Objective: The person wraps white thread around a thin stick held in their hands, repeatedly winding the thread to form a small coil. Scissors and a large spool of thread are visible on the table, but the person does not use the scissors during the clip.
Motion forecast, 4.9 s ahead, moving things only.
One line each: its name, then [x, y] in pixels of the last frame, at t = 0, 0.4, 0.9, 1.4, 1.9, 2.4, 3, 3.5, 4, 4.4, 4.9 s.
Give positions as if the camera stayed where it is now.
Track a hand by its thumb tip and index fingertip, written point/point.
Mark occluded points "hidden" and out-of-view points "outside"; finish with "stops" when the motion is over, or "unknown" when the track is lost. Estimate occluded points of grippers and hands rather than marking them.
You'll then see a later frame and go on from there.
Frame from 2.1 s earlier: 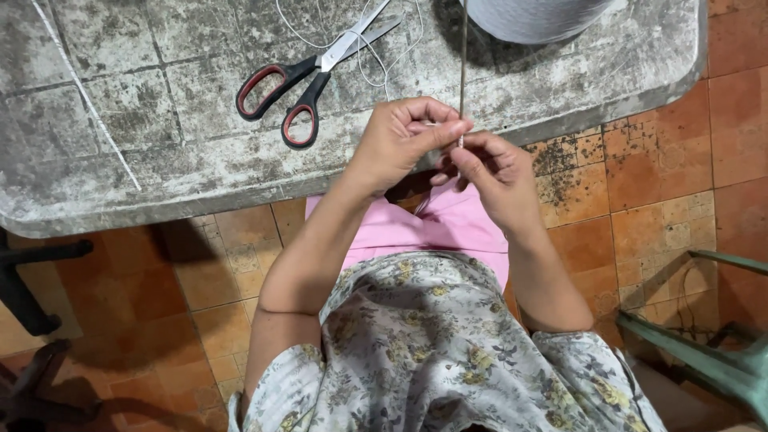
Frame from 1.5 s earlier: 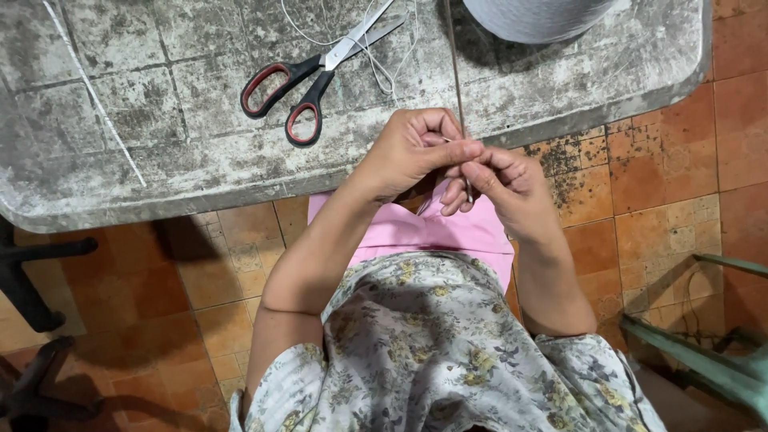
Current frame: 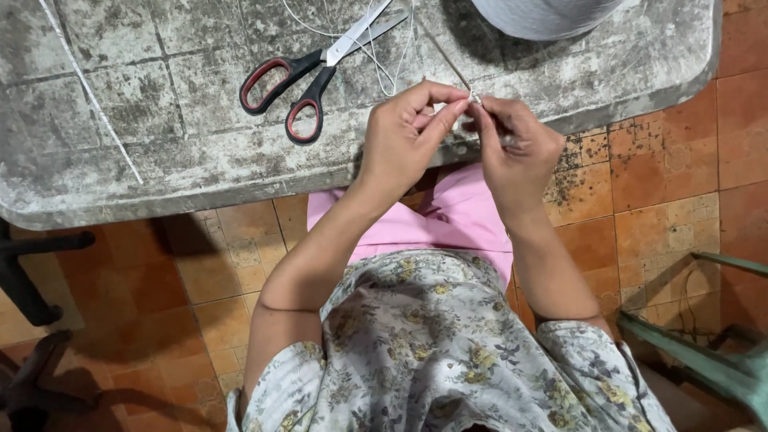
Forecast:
thin brown stick: [445, 58] [434, 49] [432, 61] [411, 51] [405, 53] [427, 55] [426, 78] [456, 57] [451, 59] [435, 61] [452, 60]
white thread strand: [394, 82] [384, 73] [384, 69] [383, 69] [383, 71] [389, 76] [389, 81] [389, 75] stops
left hand: [462, 110]/[467, 102] [453, 96]/[455, 90] [457, 104]/[459, 98] [455, 97]/[455, 95] [458, 101]/[457, 102] [468, 109]/[469, 103] [466, 120]/[477, 115] [462, 112]/[466, 100] [455, 110]/[459, 102] [448, 102]/[451, 106] [463, 110]/[465, 99]
right hand: [474, 107]/[478, 102] [472, 105]/[470, 111] [479, 112]/[469, 126] [474, 109]/[468, 110] [474, 108]/[469, 117] [485, 109]/[485, 108] [490, 108]/[487, 114] [488, 116]/[486, 124] [483, 109]/[486, 109] [481, 113]/[471, 130] [484, 117]/[476, 136]

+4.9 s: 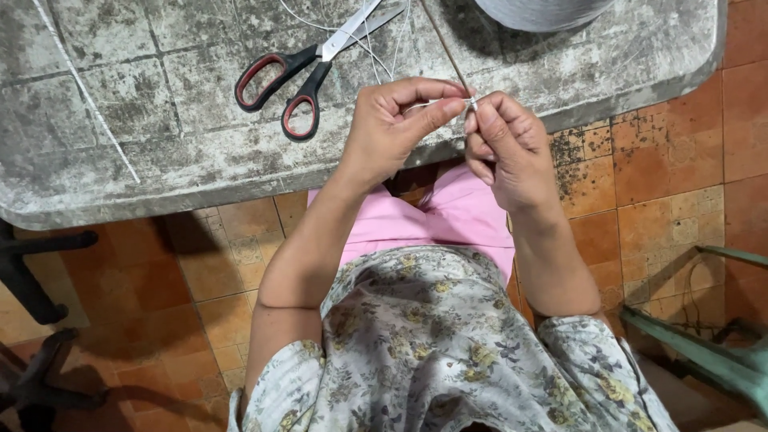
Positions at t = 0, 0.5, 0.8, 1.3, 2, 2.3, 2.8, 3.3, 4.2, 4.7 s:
thin brown stick: [448, 53] [439, 54] [432, 52] [433, 52] [421, 59] [432, 60] [436, 59] [427, 42] [444, 36] [402, 16]
white thread strand: [385, 68] [380, 64] [379, 65] [378, 62] [374, 61] [369, 60] [371, 64] [380, 52] stops
left hand: [459, 105]/[462, 93] [455, 93]/[447, 96] [450, 93]/[458, 89] [455, 98]/[453, 96] [461, 111]/[447, 116] [464, 112]/[477, 91] [474, 115]/[481, 88] [481, 95]/[460, 100] [479, 92]/[474, 89] [482, 96]/[468, 101]
right hand: [481, 112]/[473, 131] [456, 112]/[468, 99] [468, 105]/[456, 118] [464, 114]/[452, 134] [466, 127]/[461, 158] [479, 128]/[477, 163] [492, 127]/[487, 168] [469, 115]/[474, 107] [477, 116]/[468, 115] [474, 116]/[469, 114]

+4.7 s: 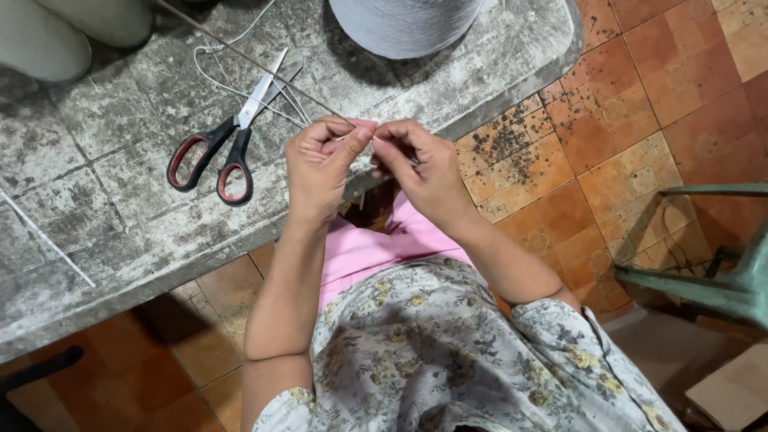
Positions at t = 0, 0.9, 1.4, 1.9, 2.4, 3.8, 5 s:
thin brown stick: [282, 80] [294, 75] [307, 86] [305, 85] [308, 90] [229, 30] [296, 49]
white thread strand: [278, 113] [277, 107] [271, 112] [268, 115] [270, 116] [182, 118] [190, 103]
left hand: [376, 125]/[368, 132] [365, 115]/[360, 118] [352, 118]/[354, 110] [349, 120]/[356, 112] [358, 132]/[356, 124] [320, 103]/[318, 99] [334, 101]/[346, 98]
right hand: [372, 144]/[369, 143] [376, 136]/[375, 133] [373, 133]/[379, 133] [384, 130]/[375, 148] [379, 136]/[368, 147] [336, 123]/[331, 132] [366, 105]/[354, 124]

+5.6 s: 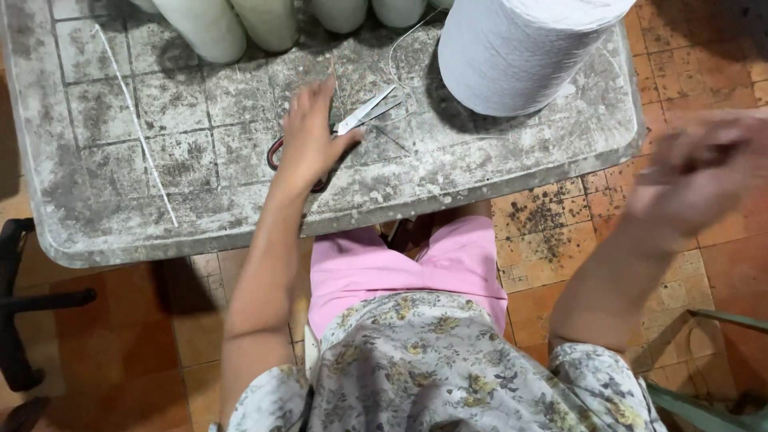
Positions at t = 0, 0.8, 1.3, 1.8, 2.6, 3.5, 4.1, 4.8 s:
thin brown stick: hidden hidden [420, 75] [422, 76] [414, 81] [416, 78] [376, 88] [423, 86]
white thread strand: [407, 91] [429, 107] [402, 87] [405, 87] [407, 89] [405, 87] [408, 93] [410, 92]
scissors with black and red handles: [338, 132] [228, 154] [246, 141] stops
left hand: [359, 127]/[333, 73] [287, 133]/[284, 90] [479, 162]/[472, 109] [449, 133]/[451, 124] [453, 139]/[448, 137] [445, 131]/[445, 122] [447, 144]/[448, 141] [448, 145]/[449, 141]
right hand: [767, 133]/[711, 146] [735, 163]/[720, 159] [466, 133]/[463, 157] [458, 138]/[457, 147] [457, 147]/[448, 159] [451, 143]/[451, 141] [468, 129]/[467, 131] [460, 150]/[453, 172]

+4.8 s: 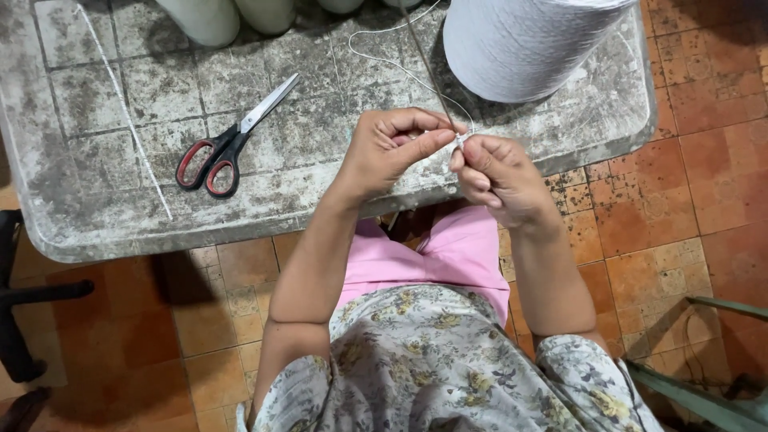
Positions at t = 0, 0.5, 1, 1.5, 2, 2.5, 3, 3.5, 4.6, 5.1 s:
thin brown stick: [428, 70] [418, 70] [416, 68] [417, 68] [409, 71] [390, 82] [395, 77] [394, 76] [378, 77] [376, 77]
left hand: [455, 135]/[456, 130] [459, 131]/[460, 126] [460, 129]/[461, 119] [456, 130]/[455, 122] [451, 129]/[449, 125] [449, 140]/[436, 139] [445, 141]/[447, 134] [443, 135]/[448, 124] [442, 138]/[428, 122] [445, 137]/[440, 121]
right hand: [467, 140]/[459, 163] [467, 142]/[463, 152] [460, 134]/[455, 150] [455, 140]/[456, 147] [455, 144]/[448, 164] [450, 149]/[439, 169] [455, 154]/[445, 172] [456, 152]/[441, 166] [450, 155]/[437, 179] [452, 159]/[442, 171]

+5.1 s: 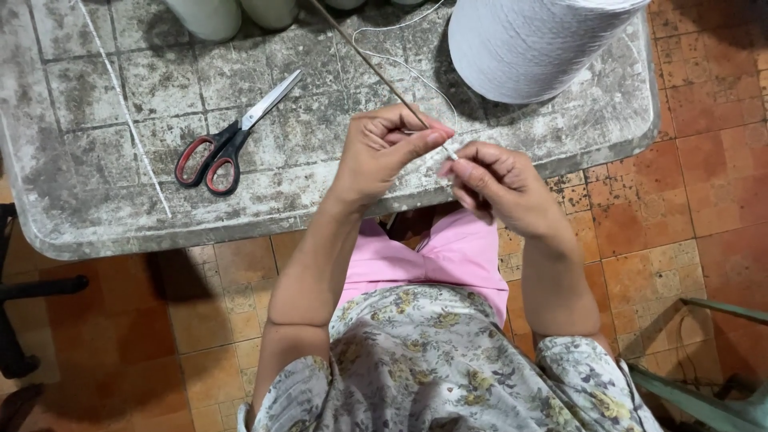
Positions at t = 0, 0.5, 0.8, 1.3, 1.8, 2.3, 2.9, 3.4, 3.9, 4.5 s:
thin brown stick: [382, 77] [394, 72] [391, 71] [391, 70] [393, 70] [391, 69] [394, 72] [396, 70] [397, 76] [396, 78]
left hand: [451, 139]/[446, 122] [446, 129]/[452, 131] [449, 127]/[456, 122] [446, 123]/[451, 120] [443, 118]/[447, 119] [441, 111]/[446, 113] [439, 107]/[442, 112] [445, 125]/[442, 133] [446, 127]/[432, 127] [448, 135]/[437, 131]
right hand: [458, 161]/[447, 173] [461, 145]/[447, 157] [458, 141]/[450, 151] [454, 138]/[448, 145] [451, 138]/[446, 141] [449, 136]/[448, 139] [442, 144]/[448, 138] [449, 146]/[447, 156] [454, 149]/[445, 173] [456, 149]/[447, 179]

